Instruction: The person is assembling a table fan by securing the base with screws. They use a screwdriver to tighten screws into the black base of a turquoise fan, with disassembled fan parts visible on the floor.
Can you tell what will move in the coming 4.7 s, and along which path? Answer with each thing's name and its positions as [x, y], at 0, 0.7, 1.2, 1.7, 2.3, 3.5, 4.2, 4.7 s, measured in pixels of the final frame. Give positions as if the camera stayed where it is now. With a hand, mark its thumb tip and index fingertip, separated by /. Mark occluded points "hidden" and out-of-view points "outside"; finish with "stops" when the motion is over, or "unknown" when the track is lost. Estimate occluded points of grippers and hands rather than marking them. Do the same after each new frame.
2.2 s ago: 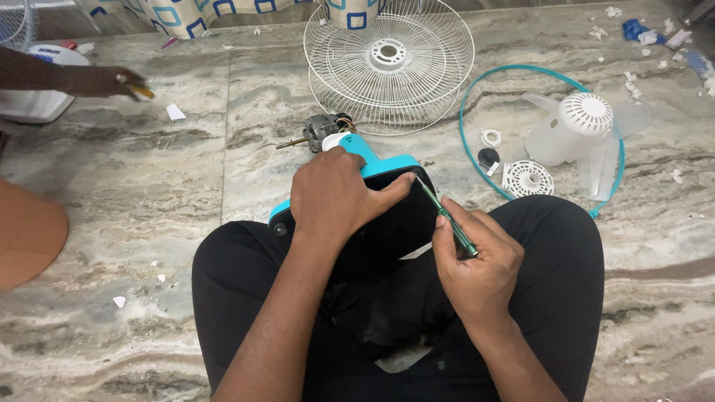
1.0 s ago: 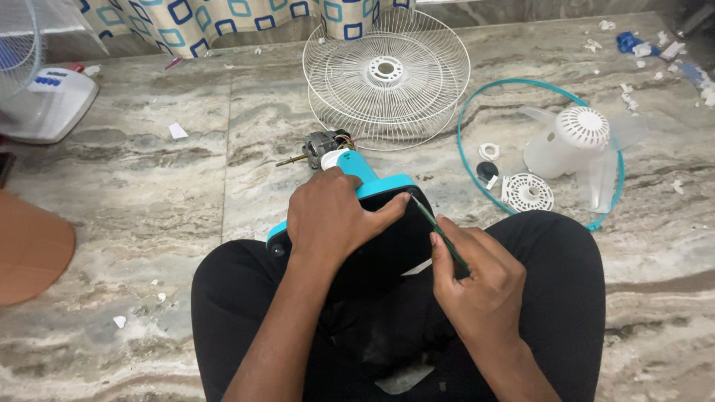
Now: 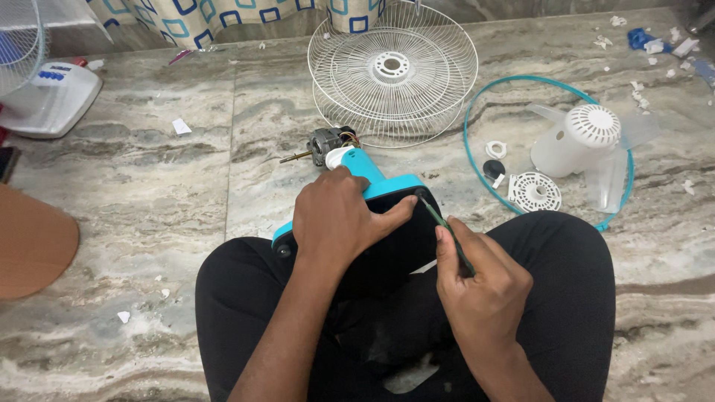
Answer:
right hand: [440, 232]/[450, 217] [435, 229]/[444, 224] [433, 226]/[445, 237] [443, 236]/[448, 218] [446, 229]/[455, 219] [440, 221]/[447, 225] [432, 230]/[442, 218] [432, 228]/[441, 218]

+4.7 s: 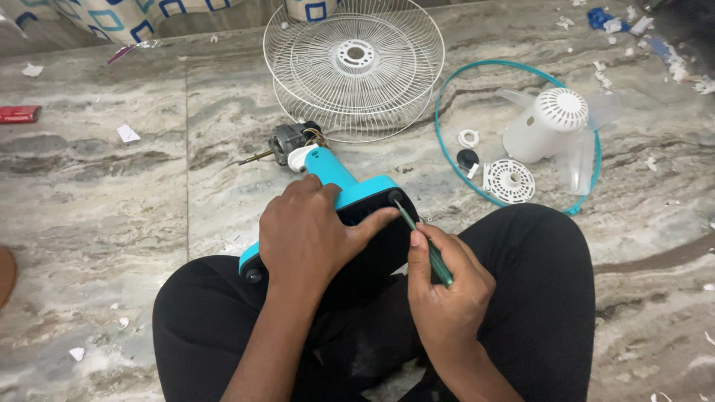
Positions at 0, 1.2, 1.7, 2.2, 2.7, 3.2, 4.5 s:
turquoise fan body with black base: [333, 218] [319, 197] [323, 193] [320, 194] stops
green-handled screwdriver: [426, 246] [413, 221] [410, 217] [408, 224] [414, 221] [408, 224] [401, 216]
left hand: [392, 214]/[329, 207] [373, 190]/[352, 160] [374, 181]/[354, 157] [373, 179]/[350, 153] [365, 180]/[344, 156] stops
right hand: [414, 235]/[422, 224] [410, 230]/[417, 206] [405, 221]/[411, 200] [402, 221]/[405, 217] [407, 218]/[415, 199] [400, 224]/[405, 203] [389, 216]/[397, 194]

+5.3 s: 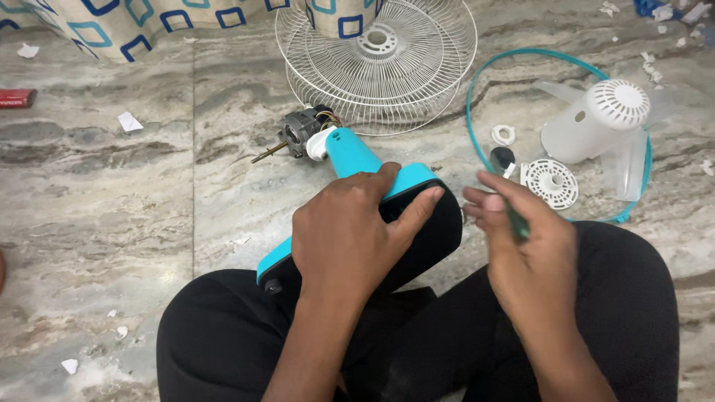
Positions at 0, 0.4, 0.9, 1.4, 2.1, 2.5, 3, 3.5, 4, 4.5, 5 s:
turquoise fan body with black base: [357, 209] [357, 208] [338, 198] [300, 174] [304, 178] [311, 176] [311, 177] [315, 179] [309, 174] [309, 187] [306, 187]
green-handled screwdriver: [513, 214] [470, 221] [445, 212] [408, 162] [413, 172] [464, 157] [462, 162] [460, 193] [420, 175] [438, 165] [461, 177]
left hand: [437, 196]/[391, 168] [420, 231]/[393, 163] [387, 219]/[362, 156] [325, 181]/[283, 121] [330, 192]/[301, 139] [338, 193]/[310, 134] [341, 197]/[312, 138] [346, 204]/[325, 143] [336, 205]/[313, 145] [337, 215]/[318, 157] [417, 217]/[409, 172]
right hand: [485, 194]/[478, 172] [427, 240]/[445, 207] [404, 222]/[423, 192] [383, 190]/[379, 162] [404, 194]/[393, 173] [444, 162]/[441, 159] [456, 177]/[451, 178] [458, 225]/[474, 198] [414, 186]/[412, 176] [419, 175]/[421, 166] [418, 203]/[415, 186]

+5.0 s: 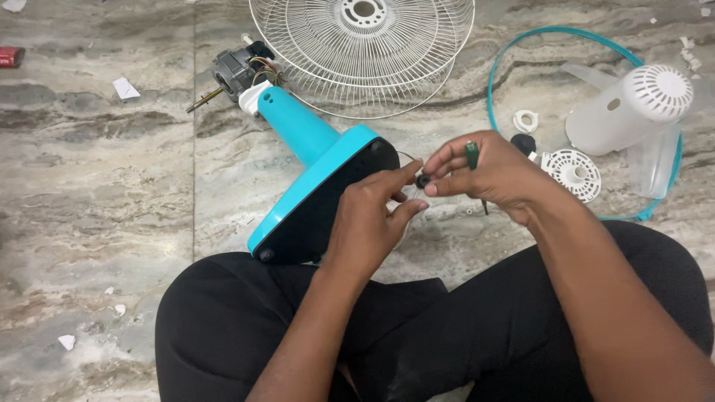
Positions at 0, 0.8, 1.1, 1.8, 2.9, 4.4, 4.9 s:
green-handled screwdriver: [475, 165] [474, 180] [467, 181] [487, 152] [467, 170] [459, 165] [451, 169]
small black rubber foot: [422, 180] [425, 214] [424, 214] [410, 202] [415, 189] [409, 190] [408, 194]
small metal washer: [468, 211] hidden hidden [440, 174] [421, 187] [411, 189] [408, 192]
left hand: [428, 206]/[420, 159] [431, 215]/[429, 195] [432, 217]/[430, 195] [424, 199]/[424, 179] [422, 196]/[415, 182] [411, 194]/[407, 178] [405, 197]/[404, 186]
right hand: [428, 191]/[426, 174] [476, 211]/[491, 187] [473, 206]/[483, 185] [445, 181]/[451, 171] [423, 194]/[424, 187] [417, 191]/[415, 173] [416, 195]/[433, 165]

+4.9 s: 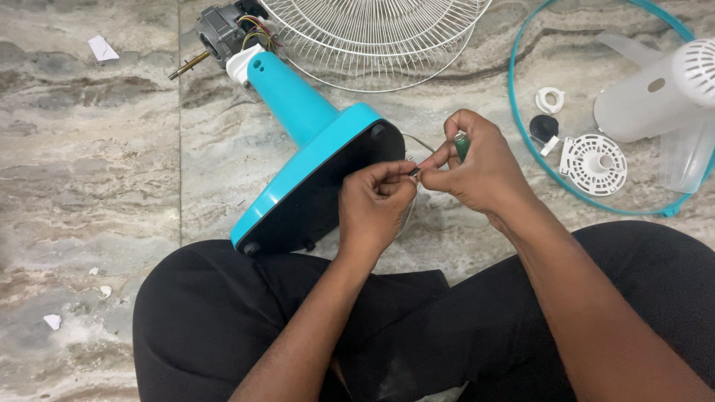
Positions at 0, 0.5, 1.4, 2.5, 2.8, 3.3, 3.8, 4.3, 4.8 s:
right hand: [424, 177]/[444, 146] [417, 175]/[416, 167] [416, 178]/[418, 166] [415, 173]/[432, 141] [418, 172]/[433, 143] [426, 172]/[435, 142] [423, 173]/[441, 142] [417, 173]/[439, 149] [413, 173]/[412, 157]

